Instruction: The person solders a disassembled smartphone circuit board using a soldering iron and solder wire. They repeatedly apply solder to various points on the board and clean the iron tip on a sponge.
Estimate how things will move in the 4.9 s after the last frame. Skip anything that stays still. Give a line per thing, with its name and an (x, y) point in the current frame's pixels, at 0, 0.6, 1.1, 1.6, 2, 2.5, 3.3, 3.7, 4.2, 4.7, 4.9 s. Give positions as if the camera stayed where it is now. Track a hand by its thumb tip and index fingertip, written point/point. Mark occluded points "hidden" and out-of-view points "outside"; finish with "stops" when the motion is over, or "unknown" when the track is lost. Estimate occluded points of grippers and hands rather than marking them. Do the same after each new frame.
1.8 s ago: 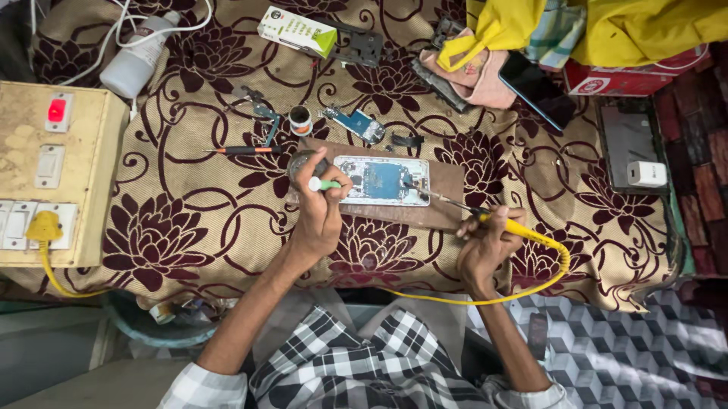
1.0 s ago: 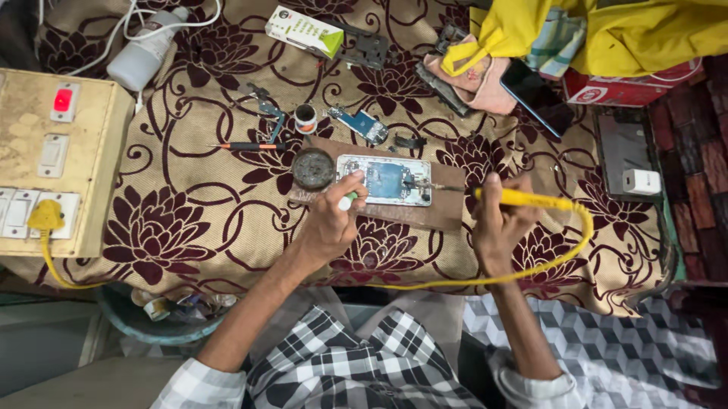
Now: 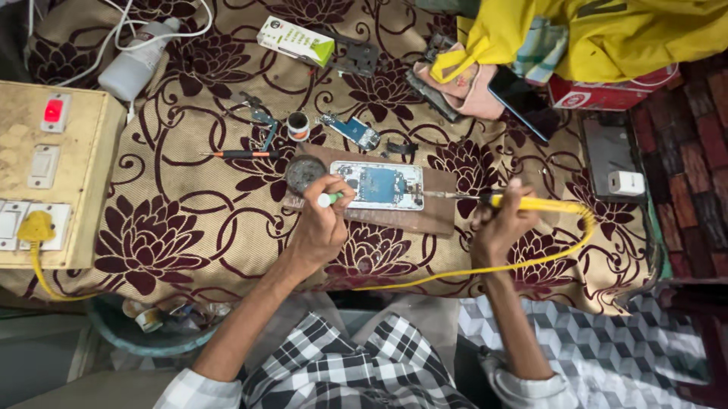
yellow soldering iron: (510, 202) (490, 217) (486, 223) (487, 226) (490, 223) (493, 227) (490, 235) (488, 232) stops
green and white screwdriver: (330, 199) (328, 200) (327, 201) (317, 186) (321, 196) (337, 199) (326, 195) (326, 196) (324, 198) (322, 197) (328, 198)
left hand: (339, 198)/(336, 182) (342, 196)/(336, 181) (342, 197)/(336, 181) (326, 190)/(323, 159) (333, 196)/(329, 168) (343, 196)/(344, 174) (339, 195)/(333, 174) (339, 197)/(333, 175) (337, 196)/(331, 180) stops
right hand: (514, 180)/(503, 201) (496, 200)/(485, 213) (492, 207)/(484, 219) (490, 209)/(484, 220) (496, 208)/(489, 221) (499, 211)/(489, 221) (500, 222)/(485, 226) (497, 221)/(485, 222) (490, 219)/(483, 230) stops

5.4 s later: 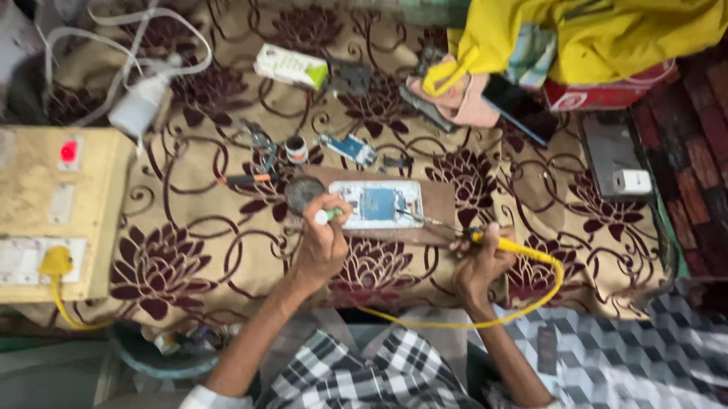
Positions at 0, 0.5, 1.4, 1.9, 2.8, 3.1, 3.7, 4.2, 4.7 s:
green and white screwdriver: (326, 216) (315, 212) (318, 215) (312, 213) (324, 217) (338, 214) (340, 214) (348, 225) (338, 213)
opened white smartphone with blue circuit board: (375, 204) (377, 208) (382, 201) (389, 197) (384, 203) (389, 204) (383, 202) stops
left hand: (335, 215)/(331, 200) (331, 215)/(324, 198) (334, 214)/(326, 199) (329, 210)/(324, 199) (338, 216)/(334, 205) (351, 216)/(348, 204) (355, 216)/(350, 208) (355, 229)/(357, 219) (354, 215)/(348, 212)

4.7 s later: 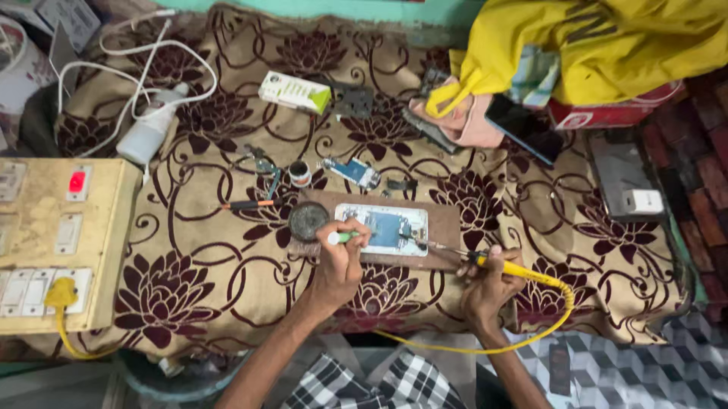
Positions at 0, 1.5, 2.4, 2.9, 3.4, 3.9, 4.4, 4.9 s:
yellow soldering iron: (496, 265) (492, 262) (514, 342) outside (516, 400) (524, 375) (505, 335) (461, 322)
green and white screwdriver: (340, 236) (339, 235) (277, 230) (382, 299) (407, 359) (406, 350) (388, 329) (355, 327)
round tip-cleaner tin: (308, 220) (308, 220) (305, 224) (405, 270) (418, 305) (418, 301) (387, 282) (356, 285)
left hand: (357, 238)/(350, 235) (357, 231)/(349, 226) (328, 238)/(282, 213) (413, 295)/(381, 251) (422, 321)/(397, 284) (426, 321)/(391, 277) (400, 302)/(365, 262) (371, 300)/(332, 272)
right hand: (497, 249)/(495, 261) (497, 244)/(492, 255) outside (520, 401)/(557, 394) (503, 381)/(527, 376) (520, 367)/(529, 356) (495, 318)/(502, 326) (449, 303)/(456, 307)

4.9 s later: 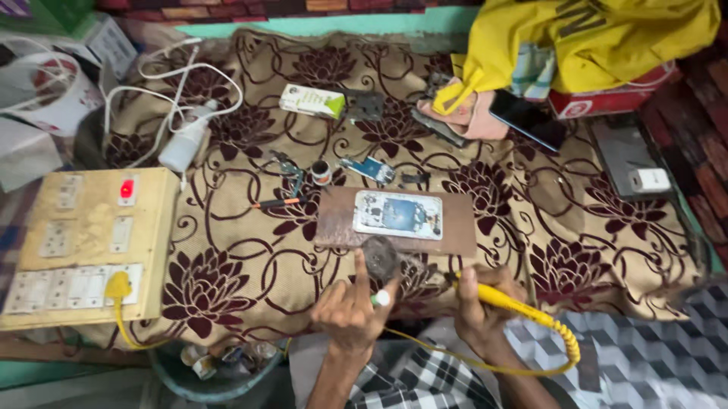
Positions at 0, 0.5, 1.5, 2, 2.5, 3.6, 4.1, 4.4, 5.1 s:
yellow soldering iron: (478, 292) (525, 234) (513, 243) (516, 241) (520, 249) (512, 250) (512, 252) (509, 249) (506, 255)
green and white screwdriver: (380, 299) (307, 243) (356, 202) (373, 216) (376, 232) (375, 232) (362, 224) (354, 216) (351, 213)
round tip-cleaner tin: (379, 259) (334, 224) (336, 210) stops
left hand: (393, 274)/(356, 250) (349, 240)/(313, 226) (364, 205)/(362, 187) (380, 222)/(373, 194) (375, 233)/(379, 204) (373, 235)/(384, 205) (367, 225)/(360, 205) (362, 218)/(355, 194) (357, 217)/(346, 187)
right hand: (465, 275)/(473, 279) (534, 231)/(521, 225) (521, 229)/(513, 232) (524, 240)/(511, 232) (524, 234)/(518, 245) (515, 236)/(510, 246) (515, 237)/(512, 250) (513, 236)/(508, 247) (506, 239)/(507, 252)

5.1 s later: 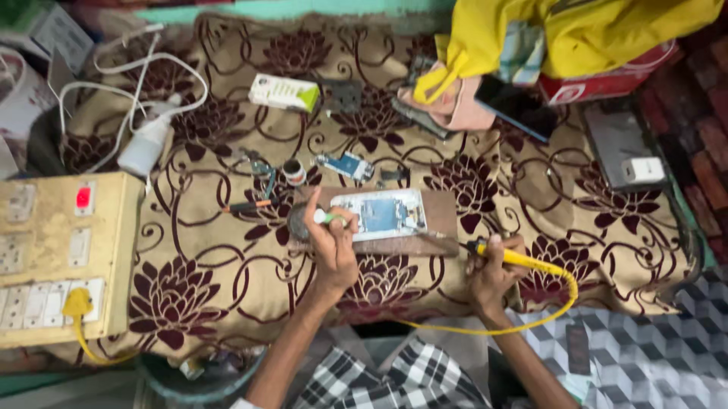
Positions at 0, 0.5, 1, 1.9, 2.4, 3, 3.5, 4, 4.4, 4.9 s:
green and white screwdriver: (326, 217) (337, 223) (344, 225) (335, 214) (331, 212) (333, 216) (344, 221) (329, 221) (327, 219) (333, 223)
left hand: (332, 222)/(321, 188) (343, 224)/(332, 195) (348, 222)/(349, 202) (338, 218)/(336, 190) (334, 215)/(333, 188) (338, 219)/(334, 192) (351, 223)/(345, 199) (336, 223)/(327, 194) (336, 222)/(327, 193) (341, 226)/(337, 200)
right hand: (494, 237)/(496, 250) (502, 236)/(501, 250) (497, 239)/(492, 248) (498, 234)/(494, 243) (499, 237)/(494, 240) (505, 244)/(499, 237) (505, 244)/(501, 235) (507, 237)/(501, 238) (492, 232)/(493, 238) (495, 229)/(495, 241)

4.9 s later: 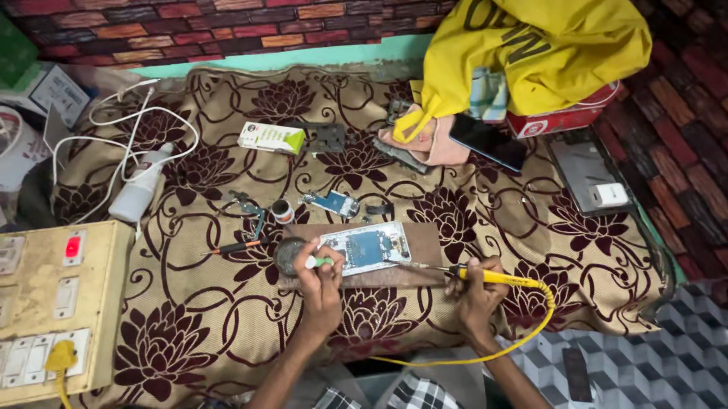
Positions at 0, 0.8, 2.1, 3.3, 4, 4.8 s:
yellow soldering iron: (478, 275) (469, 273) (471, 272) (472, 273) (487, 269) (457, 299)
green and white screwdriver: (316, 261) (320, 263) (312, 264) (312, 261) (305, 270) (277, 264)
left hand: (324, 264)/(320, 239) (328, 265)/(320, 239) (322, 266)/(310, 240) (320, 266)/(313, 240) (320, 270)/(305, 246) (320, 273)/(284, 260)
right hand: (472, 260)/(473, 272) (466, 262)/(467, 269) (472, 265)/(471, 270) (475, 266)/(471, 268) (500, 265)/(478, 263) (445, 299)/(453, 285)

